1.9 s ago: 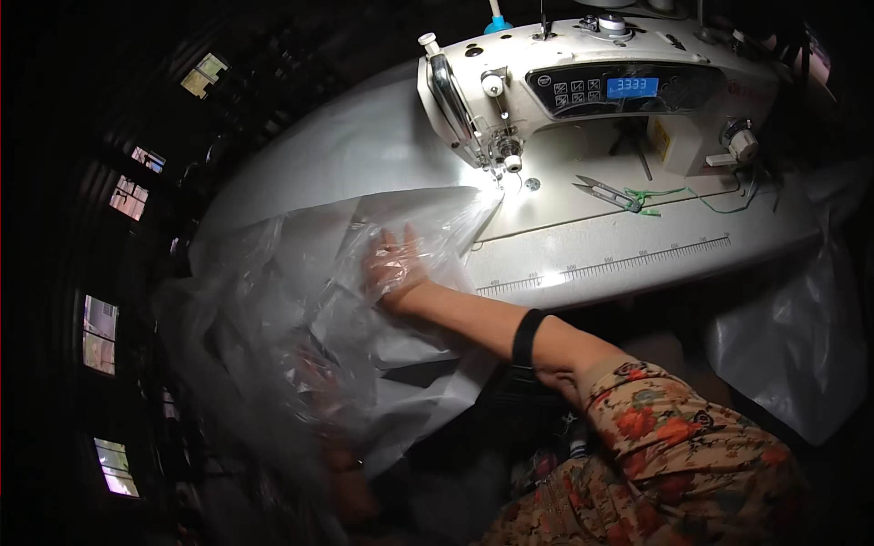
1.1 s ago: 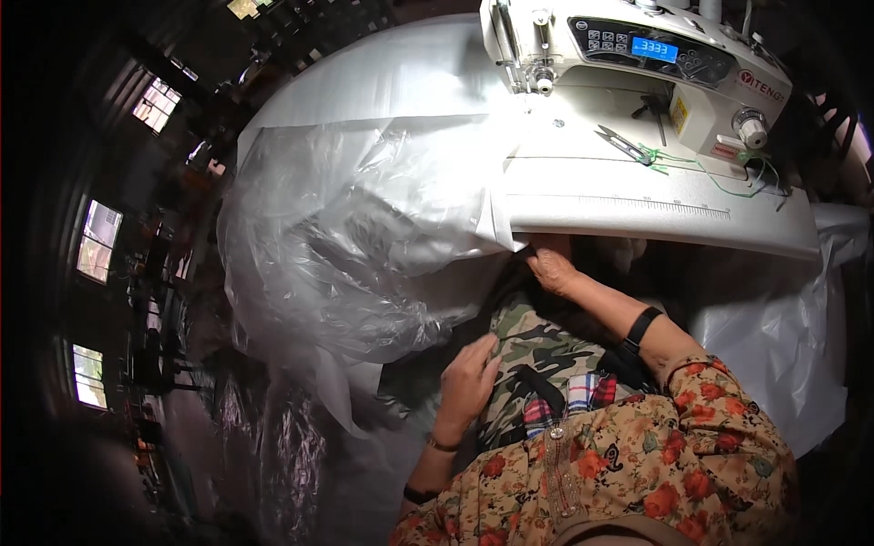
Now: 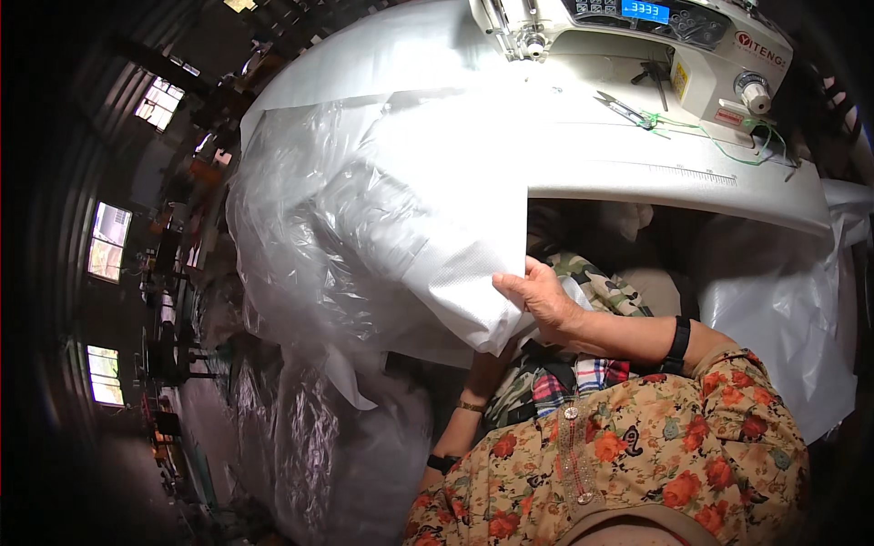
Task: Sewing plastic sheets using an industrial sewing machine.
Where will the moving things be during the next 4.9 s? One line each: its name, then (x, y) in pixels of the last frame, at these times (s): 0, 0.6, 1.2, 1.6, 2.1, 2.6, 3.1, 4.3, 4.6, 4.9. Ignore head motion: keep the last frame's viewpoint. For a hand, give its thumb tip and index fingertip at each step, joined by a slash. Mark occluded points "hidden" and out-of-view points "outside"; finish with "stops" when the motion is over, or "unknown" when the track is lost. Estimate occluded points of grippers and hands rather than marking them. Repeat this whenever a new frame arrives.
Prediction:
translucent white plastic sheeting: (389, 205) (382, 225) (381, 216) (387, 206) (392, 201) (387, 212) (389, 208) (376, 219) (377, 209) (377, 199)
left hand: (513, 343)/(509, 320) (453, 423)/(451, 424) (448, 247)/(438, 233) (501, 267)/(492, 269) (511, 299)/(509, 290) (509, 308)/(502, 302) (526, 317)/(525, 311) (519, 331)/(513, 333) (517, 333)/(518, 316) (505, 343)/(504, 303)
right hand: (490, 276)/(487, 269) (506, 291)/(496, 282) (526, 327)/(527, 338) (531, 308)/(524, 309) (527, 326)/(527, 330) (524, 342)/(532, 341) (526, 355)/(536, 351) (538, 240)/(537, 229) (528, 138)/(526, 118) (525, 140)/(526, 120)

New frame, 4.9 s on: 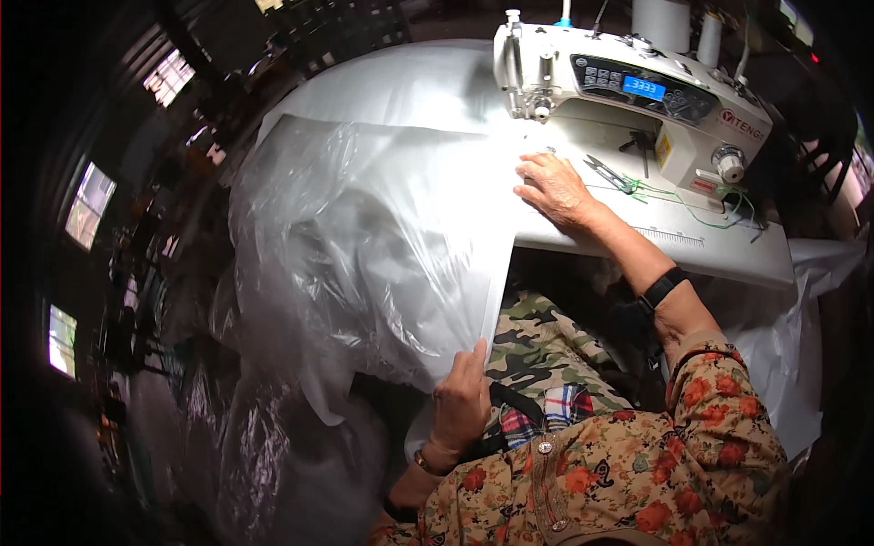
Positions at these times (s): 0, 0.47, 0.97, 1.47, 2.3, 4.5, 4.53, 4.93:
translucent white plastic sheeting: (376, 225) (390, 205) (393, 183) (392, 185) (394, 230) (419, 258) (419, 261) (394, 277)
left hand: (479, 377)/(483, 339) (483, 344)/(494, 332) (496, 246)/(497, 248) (507, 189)/(507, 184) (457, 298)/(449, 294) (465, 398)/(475, 395) (464, 402)/(475, 398) (471, 416)/(478, 406)
right hand: (518, 192)/(522, 173) (513, 195)/(520, 174) (512, 197)/(520, 171) (521, 182)/(518, 173) (518, 350)/(520, 334) (544, 387)/(540, 382) (537, 395)/(537, 391) (486, 434)/(497, 432)

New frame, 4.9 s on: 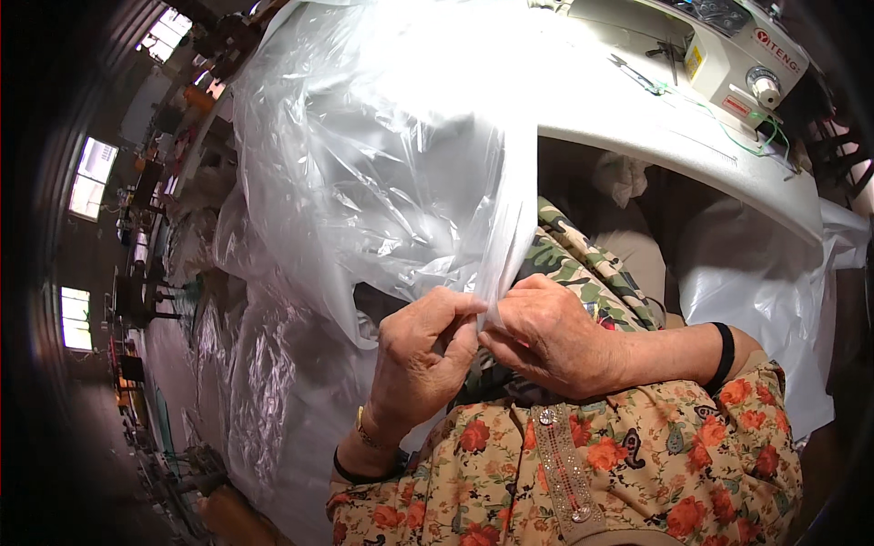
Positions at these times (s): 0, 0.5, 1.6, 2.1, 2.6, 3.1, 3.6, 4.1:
translucent white plastic sheeting: (382, 150) (386, 155) (385, 147) (388, 144) (370, 108) (374, 148) (387, 180) (390, 191)
left hand: (469, 320)/(478, 306) (476, 331)/(480, 317) (478, 310)/(483, 313) (477, 300)/(477, 315) (426, 287)/(429, 281) (471, 321)/(470, 315) (495, 327)/(503, 339) (501, 329)/(509, 342)
right hand: (486, 342)/(500, 342) (494, 356)/(512, 346) (501, 353)/(518, 346) (501, 348)/(512, 340) (398, 244)/(386, 232) (499, 277)/(495, 275) (489, 283)/(510, 309) (494, 297)/(514, 320)

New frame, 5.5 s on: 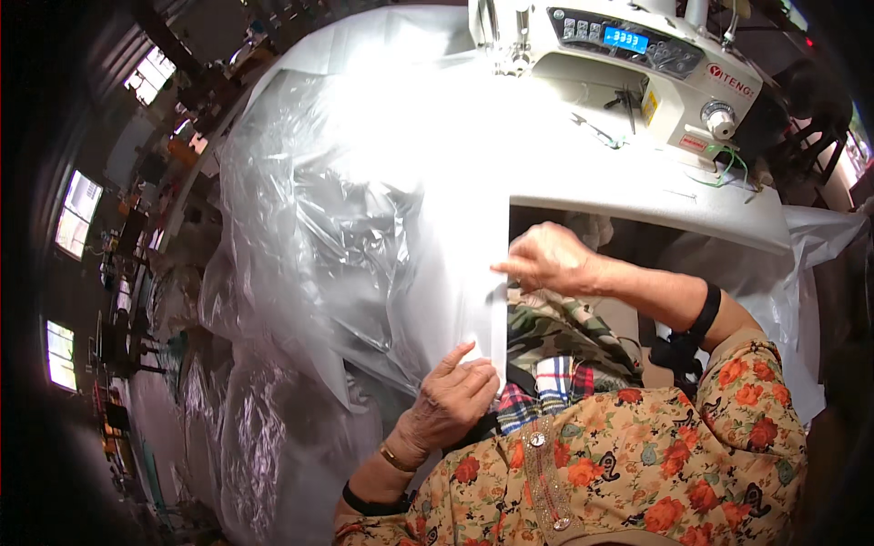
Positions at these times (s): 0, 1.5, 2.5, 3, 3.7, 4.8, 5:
translucent white plastic sheeting: (369, 212) (365, 126) (358, 131) (359, 121) (362, 118) (360, 123) (361, 127)
left hand: (488, 387)/(495, 376) (486, 196)/(488, 197) (502, 132)/(496, 132) (493, 120)/(486, 137) (494, 129)/(483, 128) stops
right hand: (494, 271)/(516, 274) (507, 161)/(505, 133) (505, 130)/(509, 130) (498, 134)/(501, 133) (498, 134)/(506, 123) (505, 124)/(508, 126) (507, 126)/(512, 126)

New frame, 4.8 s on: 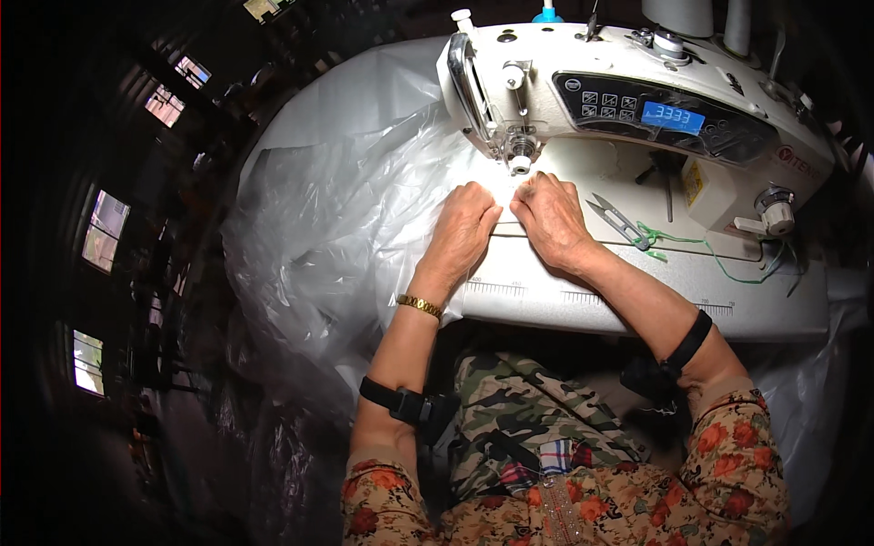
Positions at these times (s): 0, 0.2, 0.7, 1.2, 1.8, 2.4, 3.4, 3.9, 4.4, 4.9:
translucent white plastic sheeting: (348, 218) (351, 221) (349, 228) (350, 228) (350, 216) (350, 219) (354, 219) (353, 210) (338, 210) (380, 199)
left hand: (500, 210)/(491, 214) (504, 208)/(493, 212) (505, 209)/(492, 209) (498, 203)/(494, 202) (493, 218)/(495, 216) (496, 207)/(496, 207) (500, 195)/(504, 192) (505, 189)/(508, 182) (442, 162)/(449, 142) (320, 179)/(279, 156)
right hand: (513, 205)/(518, 204) (515, 206)/(522, 203) (516, 209)/(526, 203) (530, 214)/(525, 209) (530, 224)/(528, 218) (535, 216)/(531, 209) (540, 210)/(536, 204) (535, 210)/(535, 206) (546, 212)/(540, 205) (539, 209)/(540, 207)

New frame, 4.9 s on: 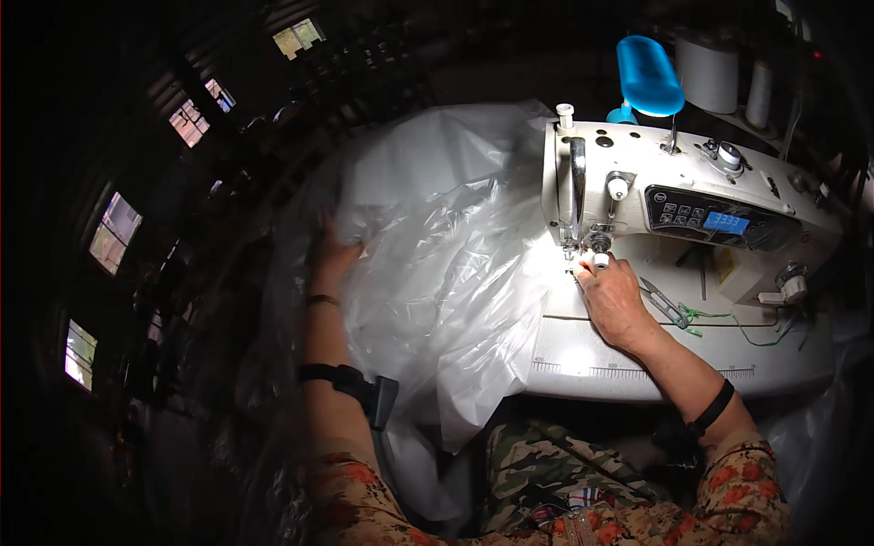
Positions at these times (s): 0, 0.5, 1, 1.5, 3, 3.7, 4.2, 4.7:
translucent white plastic sheeting: (430, 266) (455, 281) (442, 313) (383, 340) (428, 387) (439, 400) (450, 397) (447, 387)
left hand: (362, 235)/(319, 204) (369, 248)/(369, 246) (331, 321)/(326, 310) (220, 338)/(210, 326) (394, 302)/(392, 289) (391, 319)/(384, 303) (392, 313)/(385, 297) (379, 311)/(375, 294)
right hand: (588, 287)/(587, 284) (587, 285)/(585, 275) (585, 313)/(584, 300) (553, 382)/(553, 363) (498, 495)/(482, 486) (524, 461)/(523, 433) (552, 446)/(556, 419) (524, 480)/(523, 492)

